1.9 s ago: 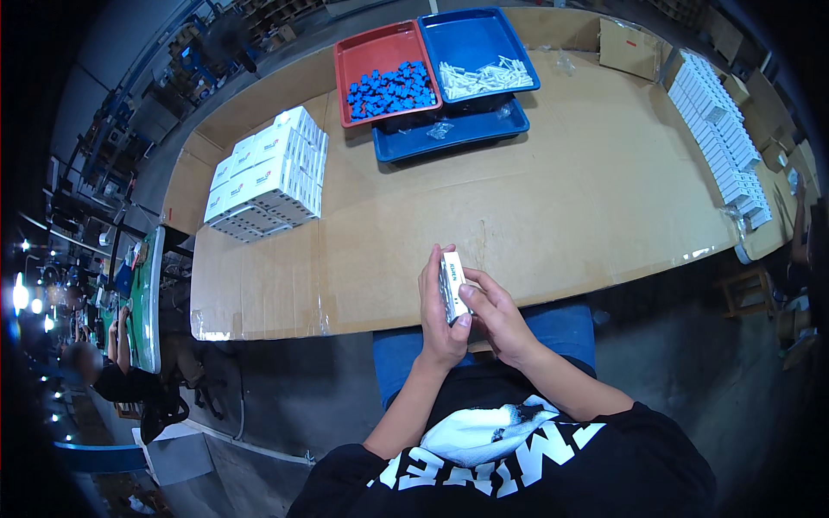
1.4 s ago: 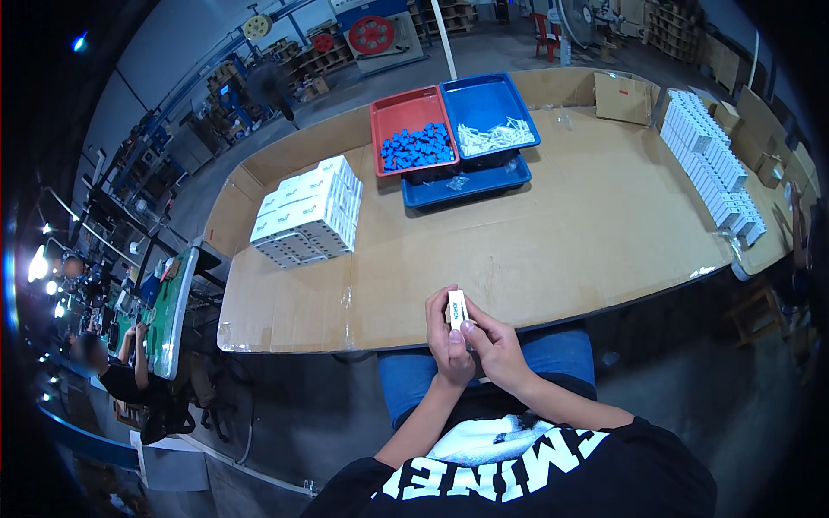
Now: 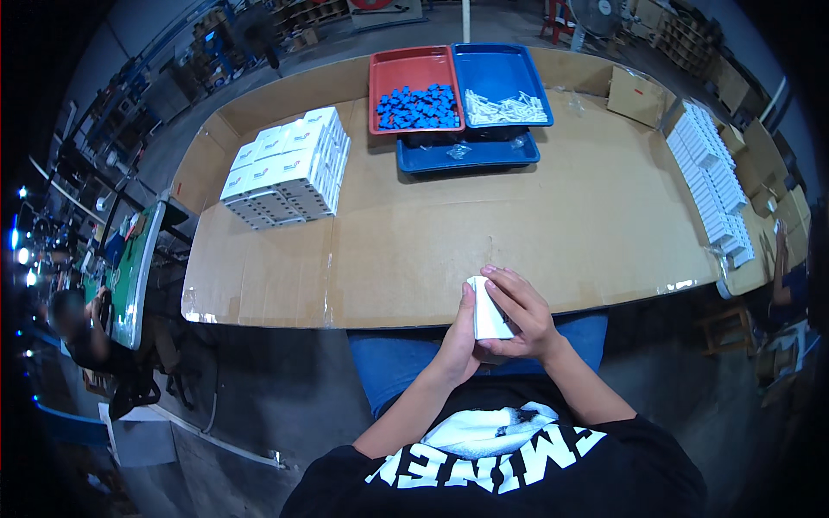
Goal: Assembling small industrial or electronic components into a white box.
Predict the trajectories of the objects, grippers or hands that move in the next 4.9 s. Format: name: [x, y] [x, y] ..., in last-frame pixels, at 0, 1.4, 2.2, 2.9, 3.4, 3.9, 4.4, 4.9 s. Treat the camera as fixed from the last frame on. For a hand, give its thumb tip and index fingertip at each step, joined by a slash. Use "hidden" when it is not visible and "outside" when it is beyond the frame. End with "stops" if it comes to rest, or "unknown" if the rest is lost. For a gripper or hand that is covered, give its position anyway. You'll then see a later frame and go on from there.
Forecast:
white square box base with inner fittings: [484, 311] [455, 283] [456, 286] [454, 282] [451, 290] [455, 285] [458, 290] [449, 296]
white square cover plate: [492, 308] [461, 279] [463, 283] [461, 281] [461, 286] [463, 286] [464, 288] [458, 292]
left hand: [462, 285]/[499, 285] [456, 277]/[451, 267] [457, 287]/[437, 255] [447, 278]/[447, 258] [436, 286]/[446, 262] [460, 295]/[438, 257] [474, 297]/[447, 260] [447, 302]/[446, 272]
right hand: [480, 341]/[487, 284] [474, 305]/[471, 280] [482, 290]/[474, 276] [463, 308]/[465, 278] [464, 309]/[464, 282] [467, 294]/[467, 269] [460, 300]/[460, 277] [456, 305]/[456, 281]

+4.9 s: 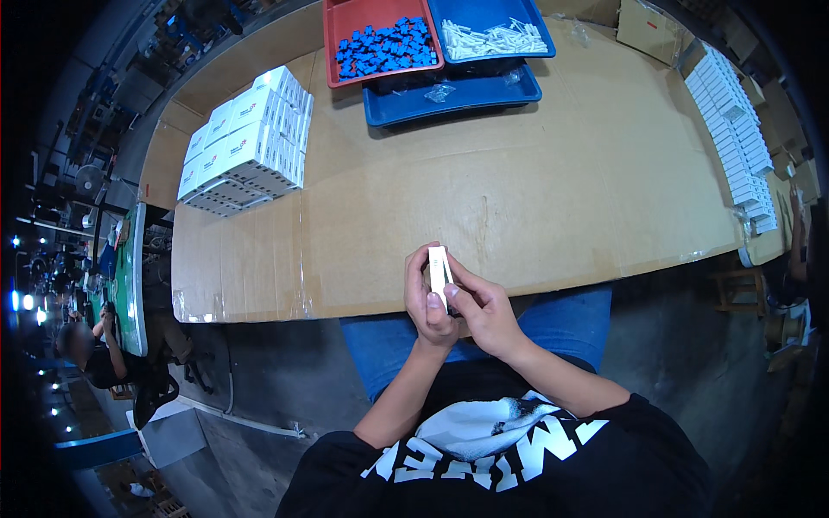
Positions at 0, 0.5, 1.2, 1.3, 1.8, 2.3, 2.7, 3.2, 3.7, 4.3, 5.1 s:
white square box base with inner fittings: [437, 278] [438, 280] [441, 268] [448, 270] [446, 287] [443, 288] [442, 292] [450, 266] [467, 290] [468, 292] [452, 238]
white square cover plate: [447, 273] [451, 275] [452, 268] [459, 269] [454, 281] [452, 283] [453, 284] [463, 264] [474, 286] [483, 287] [514, 243]
left hand: [432, 292]/[432, 248] [429, 296]/[433, 249] [436, 273]/[424, 227] [466, 287]/[435, 230] [468, 307]/[435, 247] [440, 303]/[434, 254] [438, 306]/[434, 256] [474, 301]/[426, 231] [436, 255]/[479, 254] [447, 255]/[488, 260] [433, 264]/[405, 222]
right hand: [446, 290]/[446, 256] [450, 291]/[447, 255] [470, 268]/[457, 253] [468, 266]/[455, 250] [449, 283]/[446, 252] [449, 287]/[442, 258] [455, 285]/[440, 260] [477, 261]/[454, 249] [464, 323]/[453, 264] [468, 322]/[466, 265] [512, 274]/[523, 261]

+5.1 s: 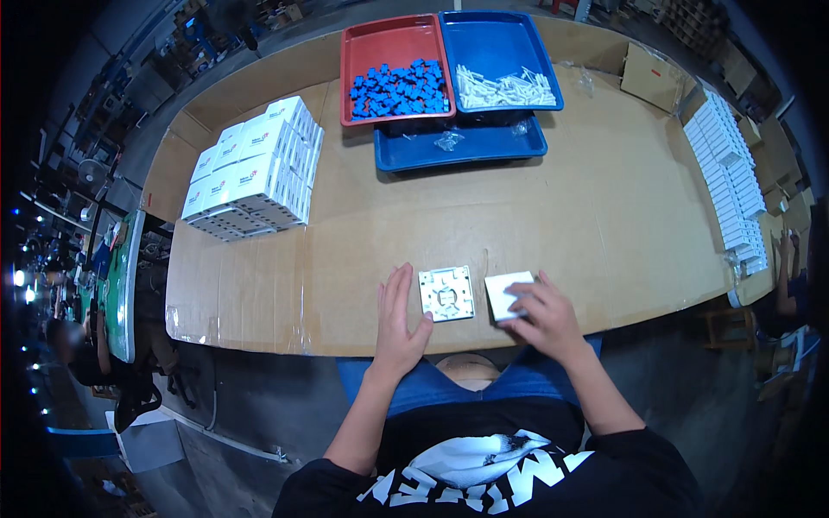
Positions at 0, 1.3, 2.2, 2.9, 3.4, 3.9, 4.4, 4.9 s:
white square cover plate: [512, 295] [506, 210] stops
small clear plastic bag: [448, 140] [452, 139] [451, 182] [449, 217] [434, 213] [443, 214] [481, 194] [460, 213]
left hand: [433, 312]/[408, 269] [451, 288]/[432, 242] [421, 247]/[411, 226] [426, 213]/[434, 217] [406, 215]/[410, 215] [424, 209]/[431, 210] [410, 211]/[418, 210] [447, 232]/[451, 231]
right hand: [507, 324]/[519, 312] [423, 165]/[447, 158] [472, 179]/[475, 171] [440, 221]/[439, 214] [472, 196]/[465, 190] [452, 201]/[440, 209] [498, 175]/[483, 190] [478, 196]/[466, 207]

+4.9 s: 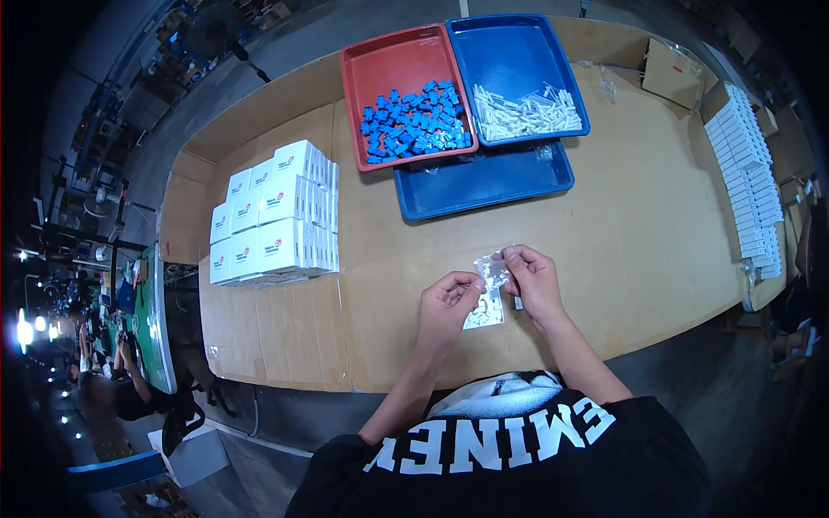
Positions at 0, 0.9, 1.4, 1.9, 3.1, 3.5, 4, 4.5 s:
small clear plastic bag: [492, 271] [472, 285] [470, 278] [470, 280] [473, 292] [470, 290] [469, 294] [476, 298]
left hand: [480, 286]/[483, 282] [479, 286]/[477, 280] [475, 285]/[470, 282] [463, 277]/[469, 280] [491, 303]/[480, 270] [485, 297]/[473, 268] [481, 298]/[475, 269] [471, 284]/[484, 284]
right hand: [508, 250]/[497, 258] [481, 279]/[478, 274] [485, 277]/[481, 268] [489, 281]/[480, 274] [484, 282]/[477, 278] [488, 274]/[481, 274] [480, 289]/[478, 289] [485, 278]/[475, 288]

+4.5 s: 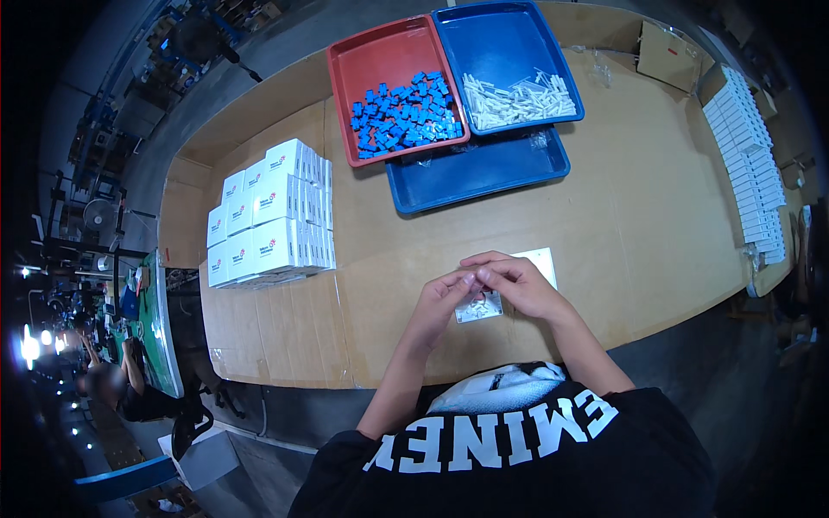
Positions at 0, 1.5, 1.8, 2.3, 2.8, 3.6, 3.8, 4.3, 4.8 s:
small clear plastic bag: [473, 290] [477, 306] [476, 311] [465, 303] [470, 305] [483, 293] [486, 296] [497, 296] [498, 297]
small metal screws: hidden hidden hidden hidden [535, 100] [523, 258] [527, 254] [500, 281] [500, 288]
left hand: [468, 276]/[482, 276] [465, 284]/[493, 289] [462, 293]/[491, 295] [449, 286]/[478, 283] [452, 290]/[479, 288] [468, 271]/[499, 269] [472, 273]/[503, 273] [483, 276]/[508, 279] [485, 278]/[509, 280]
right hand: [481, 270]/[471, 280] [510, 195]/[506, 204] [510, 101]/[509, 96] [501, 96]/[500, 91] [523, 82]/[515, 74] [519, 247]/[513, 242] [522, 229]/[510, 227] [503, 270]/[473, 257] [497, 265]/[473, 255]

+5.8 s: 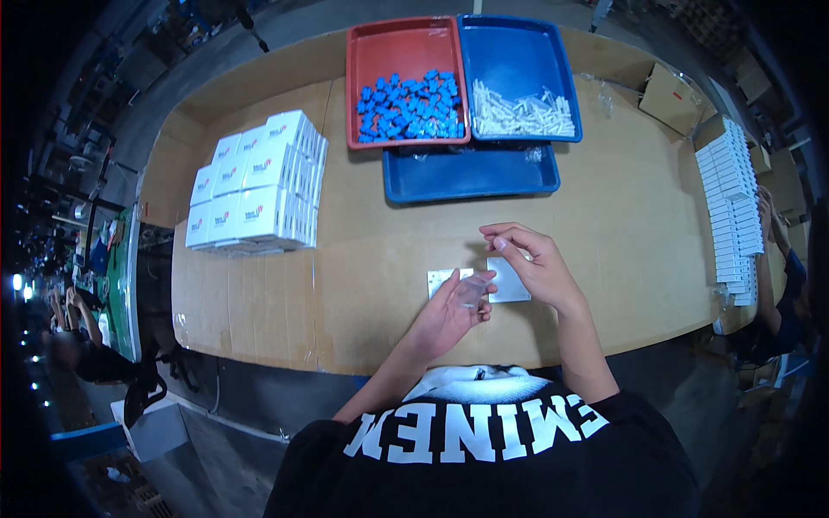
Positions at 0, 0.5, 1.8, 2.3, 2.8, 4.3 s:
small clear plastic bag: [470, 293] [467, 296] [449, 286] [456, 292] stops
white plastic wall plug: hidden [530, 132] [493, 250] [463, 274] [459, 280] [455, 310]
left hand: [454, 271]/[492, 277] [455, 277]/[485, 280] [436, 269]/[465, 267] [442, 275]/[470, 276] [454, 286]/[474, 289] [448, 279]/[478, 284]
right hand: [499, 243]/[490, 248] [534, 135]/[529, 127] [492, 250]/[490, 251] [477, 275]/[471, 270] [474, 294]/[467, 291] [488, 189]/[482, 191]

